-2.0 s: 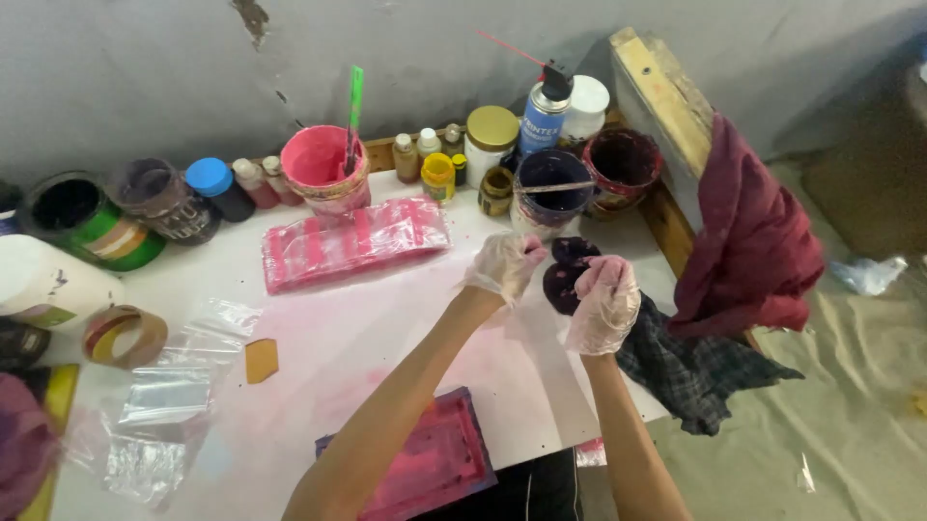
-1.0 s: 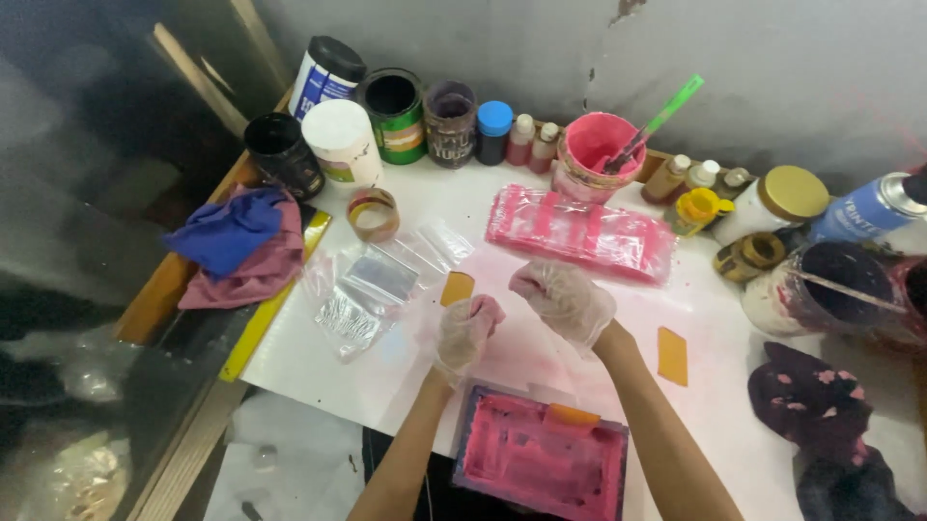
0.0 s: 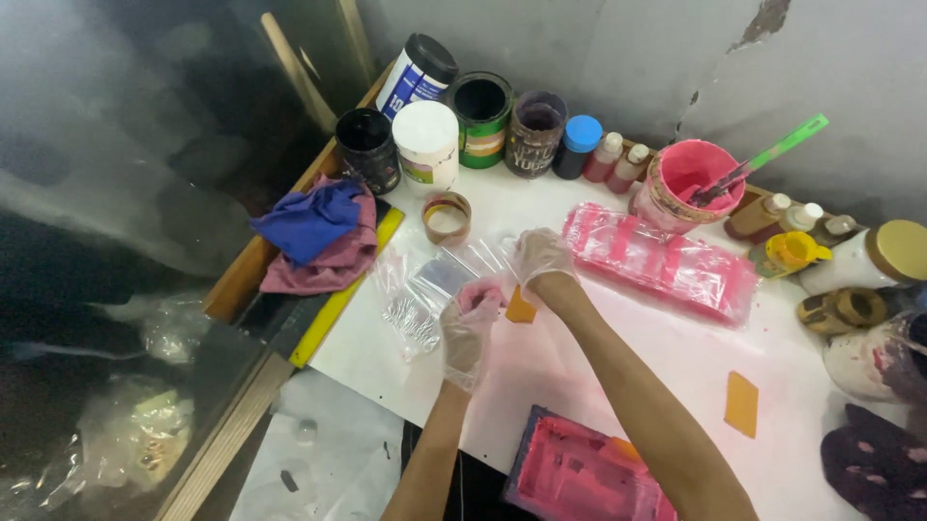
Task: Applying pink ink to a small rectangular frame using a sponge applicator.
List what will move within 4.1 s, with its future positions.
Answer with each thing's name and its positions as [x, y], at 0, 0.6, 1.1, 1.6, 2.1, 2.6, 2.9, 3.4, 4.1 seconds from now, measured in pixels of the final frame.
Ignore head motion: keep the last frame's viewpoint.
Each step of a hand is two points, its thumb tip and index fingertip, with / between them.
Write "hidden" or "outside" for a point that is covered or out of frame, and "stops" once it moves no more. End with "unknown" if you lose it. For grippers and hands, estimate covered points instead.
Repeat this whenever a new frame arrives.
clear plastic strip: [485, 263] [490, 267] [484, 269] [490, 254] [488, 243] [526, 174] [576, 174] [552, 188] [585, 230]
left hand: [502, 294]/[502, 297] [494, 242]/[461, 199] [442, 248]/[444, 257] [498, 257]/[483, 252] [468, 253]/[463, 251] [454, 245]/[455, 244] [452, 250]/[453, 227] [476, 255]/[472, 253] [491, 278]/[490, 248]
right hand: [515, 255]/[517, 252] [496, 245]/[496, 241] [514, 222]/[514, 228] [480, 214]/[477, 213] [487, 172]/[480, 188] [577, 127]/[584, 160] [640, 112]/[637, 148] [601, 121]/[601, 160] [679, 144]/[677, 176]

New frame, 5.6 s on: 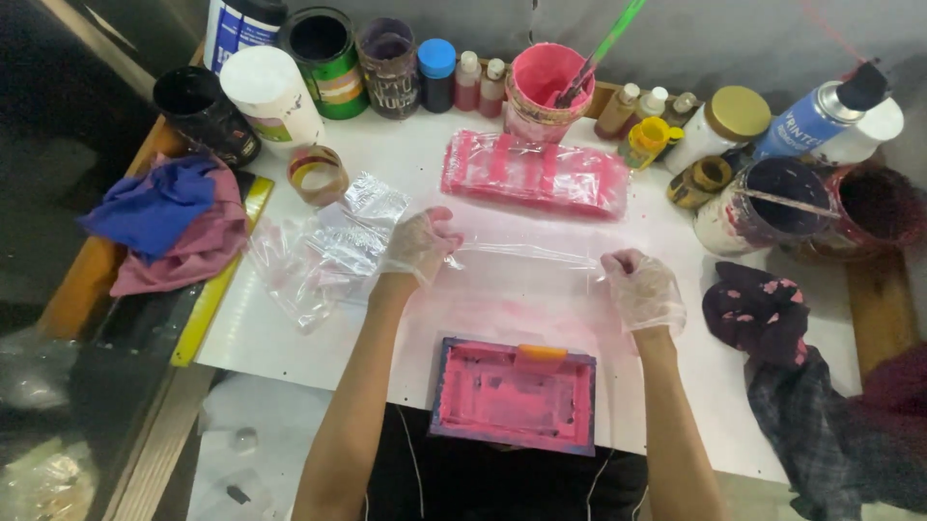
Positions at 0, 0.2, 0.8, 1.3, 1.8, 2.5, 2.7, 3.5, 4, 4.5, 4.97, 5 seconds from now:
amber tile with clipped corners: [432, 247] [432, 247] [432, 247] [432, 247] [430, 245] [427, 241] [426, 241] [420, 238] [415, 236] [424, 239] [431, 242] [430, 242]
left hand: [459, 244]/[453, 215] [469, 238]/[452, 214] [463, 240]/[444, 204] [459, 236]/[442, 201] [455, 233]/[441, 204] [418, 219]/[419, 202] [425, 222]/[422, 221] [461, 248]/[457, 249] [451, 243]/[450, 236] [439, 219]/[445, 245] [441, 247]/[435, 240] [439, 251]/[434, 239]
right hand: [602, 260]/[607, 262] [606, 263]/[611, 264] [619, 276]/[617, 273] [639, 277]/[634, 268] [632, 264]/[634, 263] [643, 256]/[639, 260] [681, 272]/[652, 288] [620, 273]/[609, 263] [614, 285]/[626, 258] [611, 282]/[631, 272] [617, 275]/[631, 262] [617, 275]/[630, 262]

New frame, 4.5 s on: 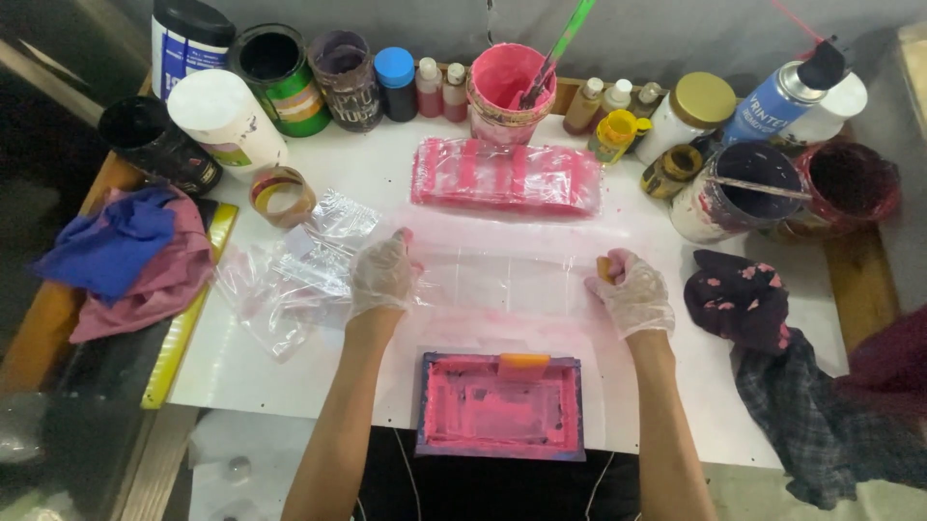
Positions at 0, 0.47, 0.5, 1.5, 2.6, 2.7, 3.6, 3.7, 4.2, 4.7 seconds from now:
oblong amber tile: [604, 269] [603, 264] [603, 264] hidden [603, 276] hidden hidden hidden hidden [619, 286]
left hand: [406, 232]/[417, 256] [414, 258]/[408, 250] [413, 262]/[407, 250] [429, 263]/[428, 263] [417, 261]/[409, 249] [418, 264]/[408, 246] [459, 238]/[464, 253] [515, 263]/[519, 262] [507, 240]/[499, 285] [412, 207]/[420, 259]
right hand: [590, 279]/[609, 266] [596, 271]/[609, 256] [595, 270]/[608, 256] [593, 266]/[595, 257] [609, 254]/[604, 254] [592, 257]/[602, 254] [628, 236]/[641, 206] [671, 227]/[669, 184] [561, 220]/[549, 225] [521, 349]/[506, 341]

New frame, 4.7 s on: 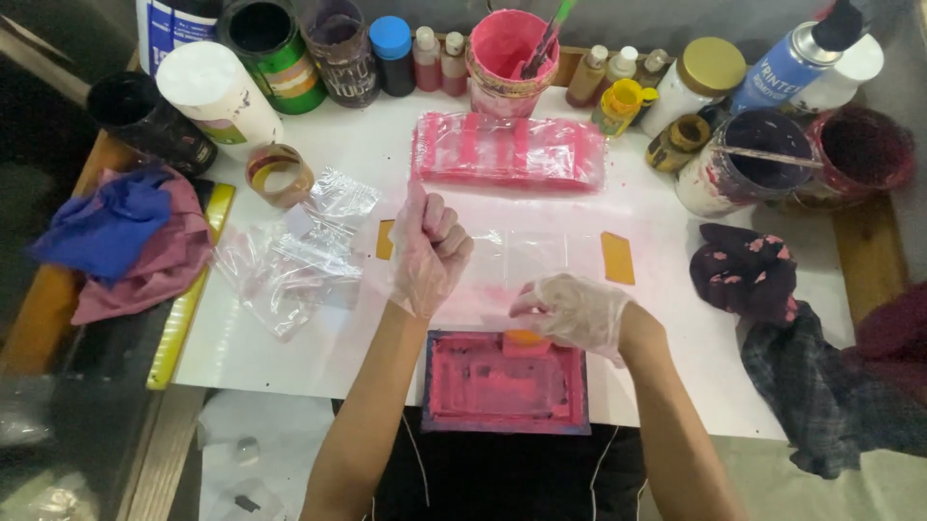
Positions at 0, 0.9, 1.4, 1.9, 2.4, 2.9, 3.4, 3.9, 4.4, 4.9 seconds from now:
pink-inked rectangular screen frame: [507, 382] [521, 340] [543, 190] [531, 164] [535, 171] [577, 173] [600, 238] [572, 261] stops
orange-handled squeegee applicator: [524, 342] [547, 299] [598, 189] [581, 176] [549, 141] [598, 107] [644, 172] [607, 196] [598, 204] [586, 205]
left hand: [412, 179]/[422, 232] [351, 137]/[389, 164] [450, 177]/[437, 146] [515, 143]/[502, 143] [520, 152]/[497, 134] [559, 143]/[539, 122] [574, 219]/[553, 220] [545, 244]/[526, 215] [547, 242]/[526, 210] [538, 246]/[519, 219]
right hand: [524, 323]/[510, 316] [575, 318]/[563, 300] [596, 240]/[599, 233] [577, 199]/[611, 166] [537, 135]/[547, 128] [598, 115]/[611, 101] [640, 174]/[655, 165] [602, 200]/[612, 190] [594, 203]/[605, 197] [587, 208]/[595, 197]

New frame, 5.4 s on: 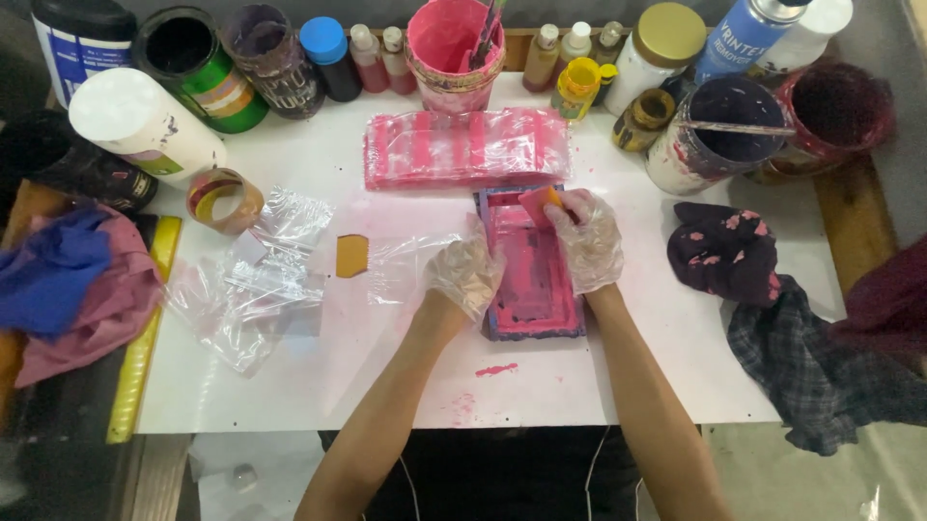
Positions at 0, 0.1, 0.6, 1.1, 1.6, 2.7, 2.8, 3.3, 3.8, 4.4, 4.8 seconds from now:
orange-handled squeegee applicator: [542, 203] [541, 202] [543, 202] [540, 200] [540, 203] [523, 247] [528, 282] [522, 233] [523, 291] [513, 213] [525, 312]
left hand: [506, 248]/[482, 229] [497, 238]/[476, 226] [483, 221]/[481, 210] [491, 235]/[483, 215] [514, 304]/[485, 213] [502, 307]/[489, 211] stops
right hand: [543, 205]/[552, 193] [545, 203]/[553, 192] [545, 205]/[552, 194] [541, 204]/[547, 192] [543, 205]/[550, 194] [537, 266]/[531, 253] [548, 298]/[539, 285] [520, 263]/[516, 245] [547, 307]/[530, 282] [521, 243]/[515, 236] [550, 324]/[540, 308]

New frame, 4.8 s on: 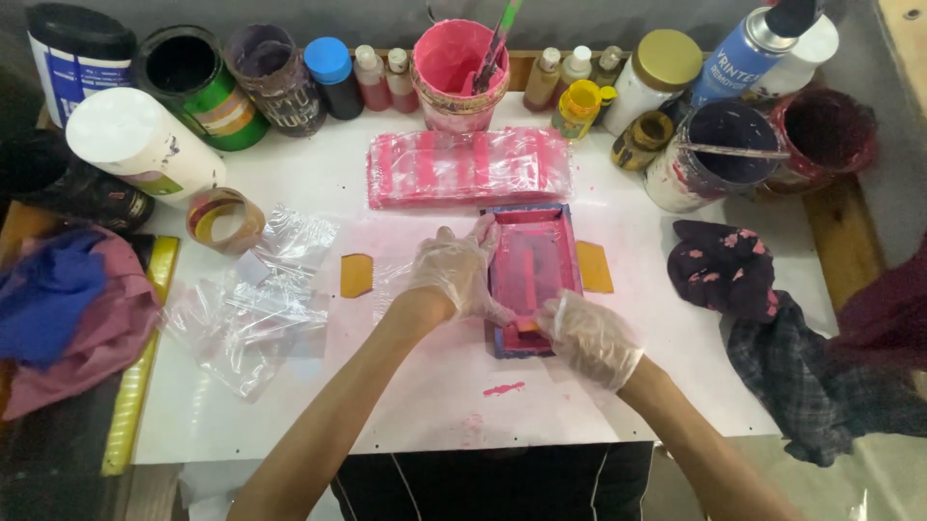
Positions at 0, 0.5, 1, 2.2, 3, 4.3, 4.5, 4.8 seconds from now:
orange-handled squeegee applicator: [527, 326] [521, 235] [527, 329] [527, 323] [521, 289] [532, 321] [533, 293] [524, 235]
right hand: [553, 337]/[542, 321] [534, 312]/[533, 307] [547, 352]/[534, 329] [538, 330]/[532, 310] [522, 291]/[519, 274] [526, 322]/[530, 307] [523, 305]/[527, 290] [511, 254]/[516, 242]

